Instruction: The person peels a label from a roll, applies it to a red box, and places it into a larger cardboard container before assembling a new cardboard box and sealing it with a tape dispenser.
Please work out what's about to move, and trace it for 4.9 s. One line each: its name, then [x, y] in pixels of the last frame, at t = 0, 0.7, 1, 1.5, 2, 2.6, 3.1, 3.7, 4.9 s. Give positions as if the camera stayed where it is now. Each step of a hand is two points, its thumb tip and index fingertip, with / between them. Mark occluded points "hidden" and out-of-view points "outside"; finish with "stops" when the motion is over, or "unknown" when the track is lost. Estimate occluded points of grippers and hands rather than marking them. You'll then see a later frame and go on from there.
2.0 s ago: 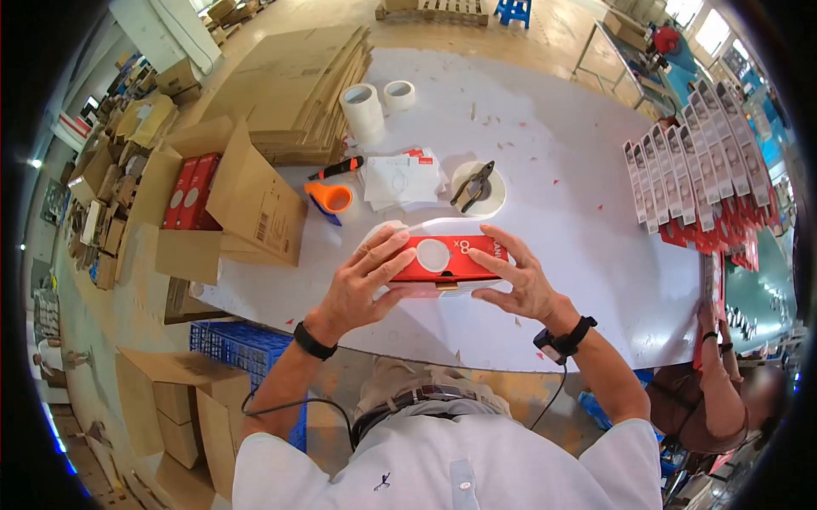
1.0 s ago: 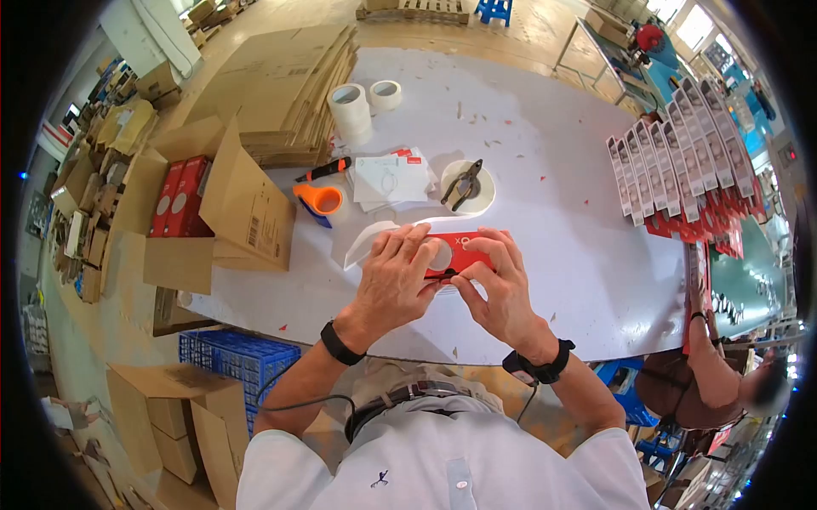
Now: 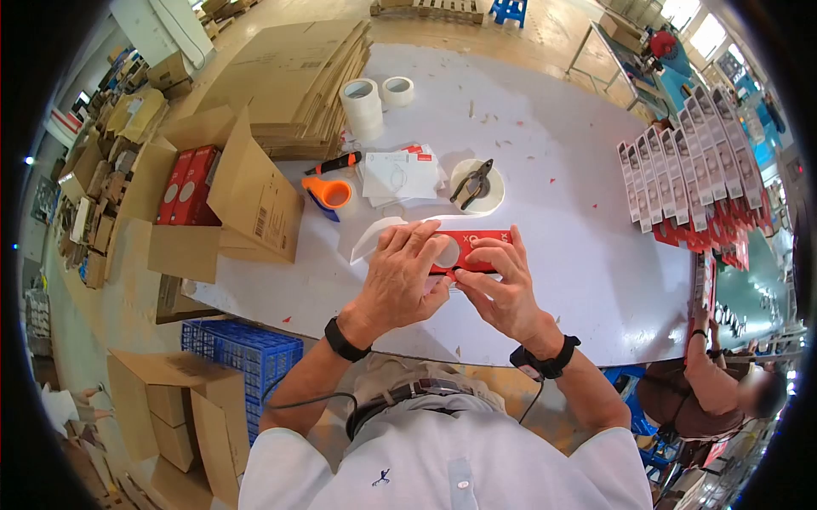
red Xanlite product box: [460, 252] [460, 252] [459, 255] [416, 289] [291, 272] [282, 283] stops
white label strip on a roll: [421, 218] [421, 218] [421, 218] [421, 218] [421, 218] [427, 225] [463, 237] [482, 256] [468, 245]
left hand: [441, 280]/[444, 242] [437, 283]/[447, 245] [455, 282]/[447, 248] [400, 317]/[393, 270] [276, 282]/[249, 238] [394, 284]/[387, 250] [436, 308]/[431, 299] [434, 311]/[433, 313] [433, 313]/[434, 309]
right hand: [461, 287]/[459, 279] [463, 280]/[459, 272] [479, 285]/[475, 231] [450, 313]/[440, 251] [429, 272]/[428, 255] [410, 263]/[409, 265] [458, 274]/[444, 294] [453, 291]/[453, 302] [452, 311]/[453, 305]

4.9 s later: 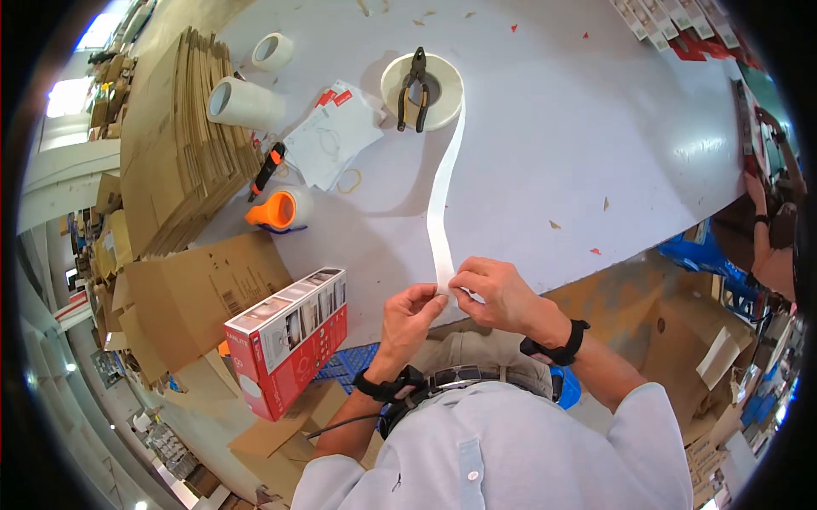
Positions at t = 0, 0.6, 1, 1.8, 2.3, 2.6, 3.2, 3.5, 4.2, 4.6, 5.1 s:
white label strip on a roll: [440, 194] [440, 197] [434, 204] [430, 202] [427, 201] [430, 198] [426, 183] [428, 195] [420, 195] [400, 201] [400, 201]
left hand: [443, 299]/[444, 289] [448, 313]/[447, 304] [442, 322]/[443, 309] [431, 318]/[420, 286] [422, 309]/[402, 278] [430, 309]/[420, 280] [422, 293]/[427, 288] [421, 294]/[431, 296] [416, 289]/[425, 291] [401, 396]/[441, 387] [400, 401]/[412, 399]
right hand: [461, 295]/[457, 289] [462, 306]/[461, 303] [476, 286]/[475, 288] [435, 283]/[434, 287] [469, 301]/[467, 303] [439, 274]/[437, 279] [433, 261]/[432, 264] [437, 251]/[438, 252] [456, 267]/[456, 268] [470, 354]/[466, 374] [457, 394]/[450, 414]

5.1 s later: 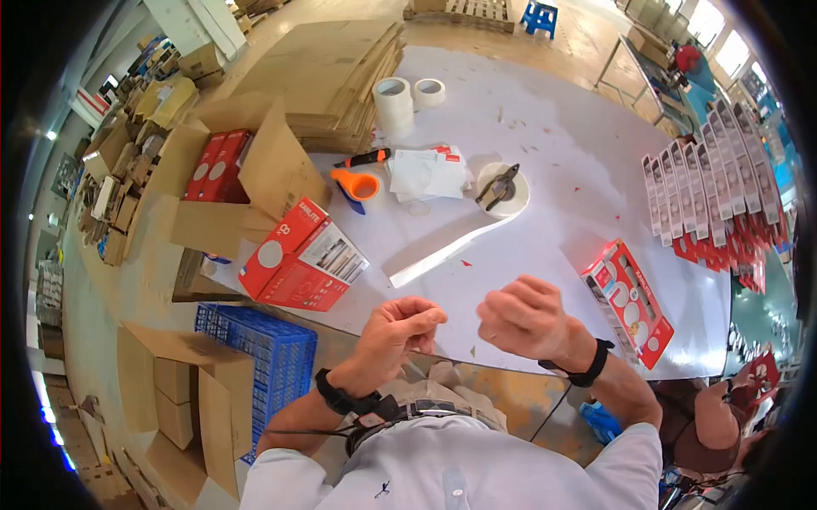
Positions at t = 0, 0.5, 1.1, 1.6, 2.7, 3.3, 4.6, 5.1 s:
red Xanlite product box: [303, 258] [303, 258] [310, 243] [308, 244] [302, 242] [298, 240] [310, 277] [51, 166]
left hand: [434, 314]/[440, 319] [362, 303]/[366, 297] [285, 270]/[272, 247] [283, 270]/[271, 245] [285, 271]/[277, 258] [287, 265]/[268, 237] [298, 306]/[273, 245] unknown
right hand: [492, 309]/[488, 314] [371, 303]/[378, 304] [305, 266]/[307, 268] [295, 263]/[296, 264] [294, 259]/[296, 263] [293, 247]/[318, 184] [421, 329]/[421, 310] [413, 346]/[414, 334]

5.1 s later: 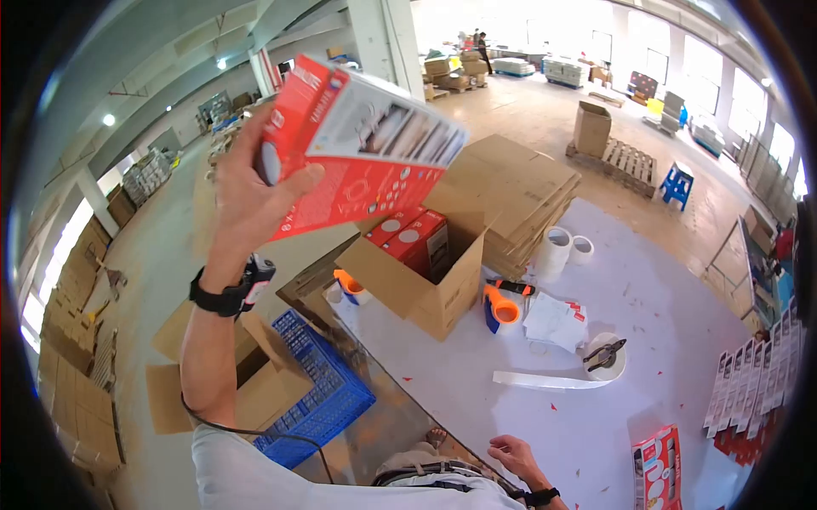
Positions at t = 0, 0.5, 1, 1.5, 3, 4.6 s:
red Xanlite product box: [357, 150] [392, 175] [416, 200] [441, 232] stops
red Xanlite product box with open flaps: [657, 469] [657, 469] [657, 469] [657, 469] [657, 469] [567, 445]
left hand: [315, 168]/[280, 108] [370, 147]/[368, 123] [424, 178]/[417, 167] [443, 260]/[455, 227] [514, 422]/[523, 419] [538, 463]/[561, 456]
right hand: [488, 451]/[491, 443] [471, 439]/[475, 433] [469, 432]/[469, 429] [474, 449]/[480, 447] [614, 497]/[626, 499] [587, 484]/[589, 474]

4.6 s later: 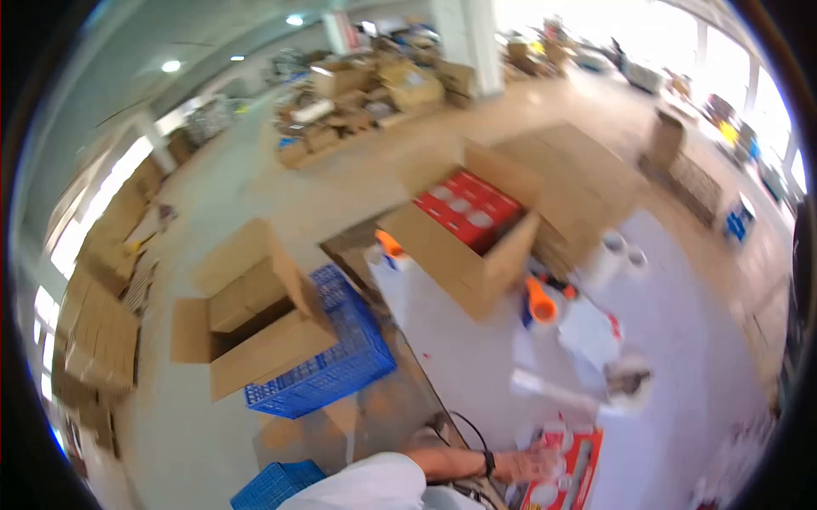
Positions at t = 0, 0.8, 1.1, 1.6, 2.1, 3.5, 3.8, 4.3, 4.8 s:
red Xanlite product box with open flaps: [562, 469] [572, 474] [525, 412] [526, 406] [527, 406] [566, 395] [569, 398] [569, 397] [561, 392]
white instruction sheet: [590, 331] [590, 331] [590, 331] [590, 331] [596, 325] [631, 434] [596, 423] [582, 407] [588, 409]
left hand: [528, 478]/[553, 478] [544, 465]/[569, 445] [501, 406]/[515, 382] [497, 392]/[513, 361] [502, 391]/[519, 356] [539, 365]/[548, 340] [538, 363]/[546, 341] [525, 376]/[540, 342] [532, 368]/[546, 349]
right hand: outside/[573, 503] [636, 490]/[599, 506] [610, 409]/[614, 404] [605, 349]/[622, 329] [625, 333]/[625, 333] [670, 475]/[675, 468] [654, 457]/[651, 448] [634, 435]/[633, 425] [635, 427]/[634, 419]

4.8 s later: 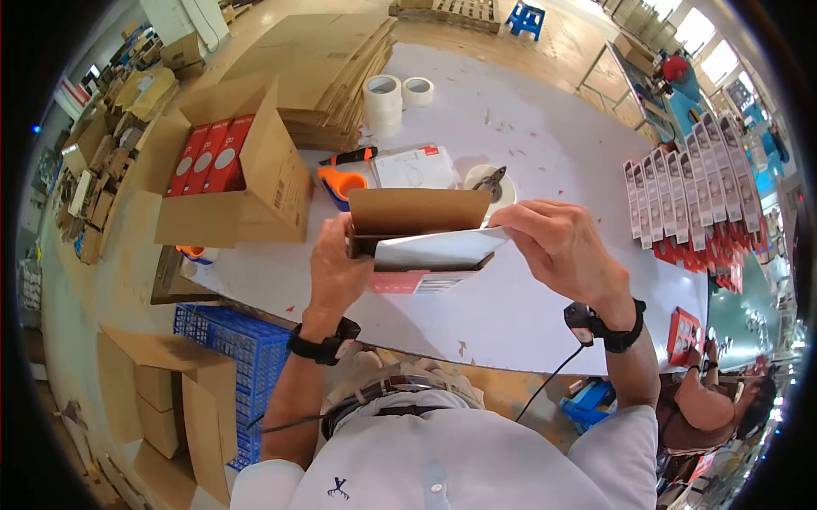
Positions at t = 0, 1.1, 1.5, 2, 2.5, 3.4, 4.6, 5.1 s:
left hand: [363, 248]/[360, 220] [366, 269]/[362, 224] [372, 273]/[363, 227] [369, 278]/[362, 232] [367, 260]/[351, 226] [393, 289]/[382, 250] [373, 270]/[378, 250] [387, 255]/[360, 220]
right hand: [512, 230]/[504, 223] [444, 288]/[437, 257] [472, 276]/[456, 267] [456, 302]/[454, 276] [499, 255]/[512, 220] [465, 290]/[472, 244] [471, 277]/[476, 260] [468, 275]/[477, 272]

